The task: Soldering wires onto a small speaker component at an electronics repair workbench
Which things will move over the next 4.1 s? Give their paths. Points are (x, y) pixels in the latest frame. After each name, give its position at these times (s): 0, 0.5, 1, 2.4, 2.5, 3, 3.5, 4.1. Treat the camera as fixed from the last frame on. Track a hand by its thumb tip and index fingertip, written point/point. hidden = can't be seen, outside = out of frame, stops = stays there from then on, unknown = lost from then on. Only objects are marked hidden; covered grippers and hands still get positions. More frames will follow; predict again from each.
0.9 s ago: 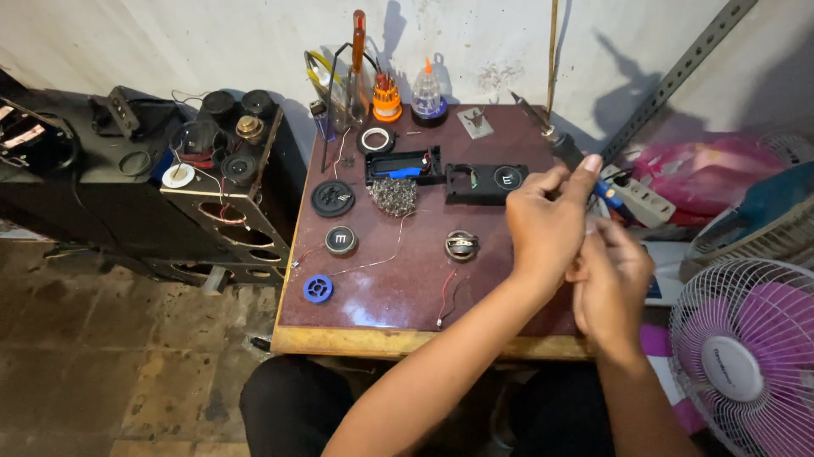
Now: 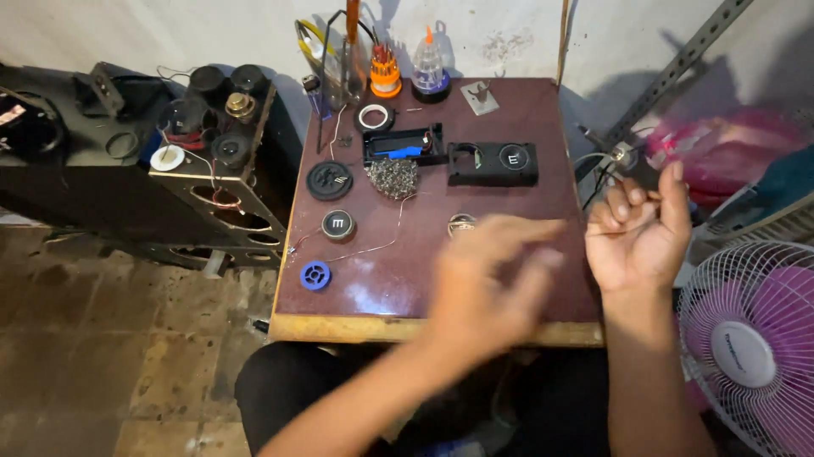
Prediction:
blue-handled soldering iron: (642, 175) (590, 191) (572, 197) (552, 222) (552, 222) (551, 222) (549, 222) (570, 218)
thin silver solder wire: (397, 232) hidden hidden (437, 203) (437, 203) (438, 203) (438, 203) hidden
left hand: (553, 255)/(561, 231) (419, 200)/(418, 186) (428, 198)/(423, 192) (432, 206)/(429, 200) (433, 207)/(430, 200) (434, 206)/(431, 201) (434, 206)/(431, 200) (400, 210)/(399, 196)
right hand: (678, 167)/(657, 207) (611, 190)/(605, 197) (587, 198)/(581, 192) (568, 224)/(559, 213) (568, 225)/(557, 215) (566, 226)/(555, 215) (565, 227)/(555, 215) (587, 220)/(576, 210)

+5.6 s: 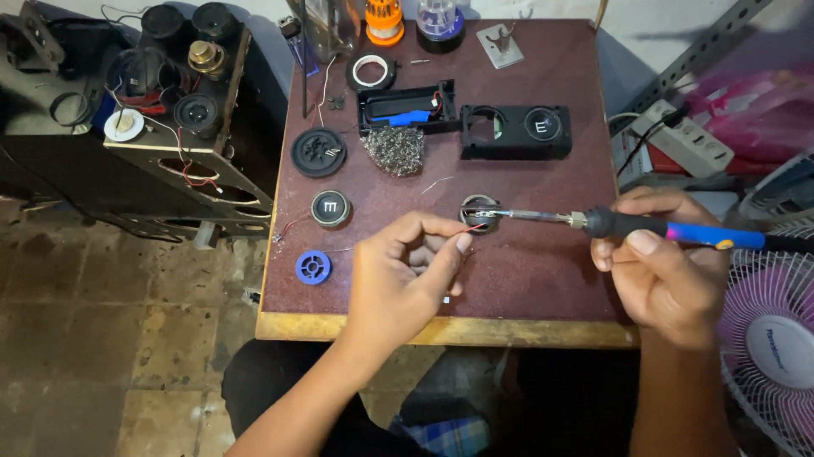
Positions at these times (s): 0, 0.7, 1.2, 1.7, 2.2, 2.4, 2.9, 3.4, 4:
blue-handled soldering iron: (621, 225) (611, 230) (613, 228) (608, 230) (609, 232) (607, 233) (605, 232) (615, 230) (629, 187)
right hand: (636, 239)/(629, 215) (626, 244)/(619, 220) (629, 242)/(625, 220) (623, 244)/(613, 219) (626, 249)/(618, 221) (616, 252)/(614, 223) (619, 249)/(614, 223) (632, 247)/(627, 220) (648, 201)/(638, 175)

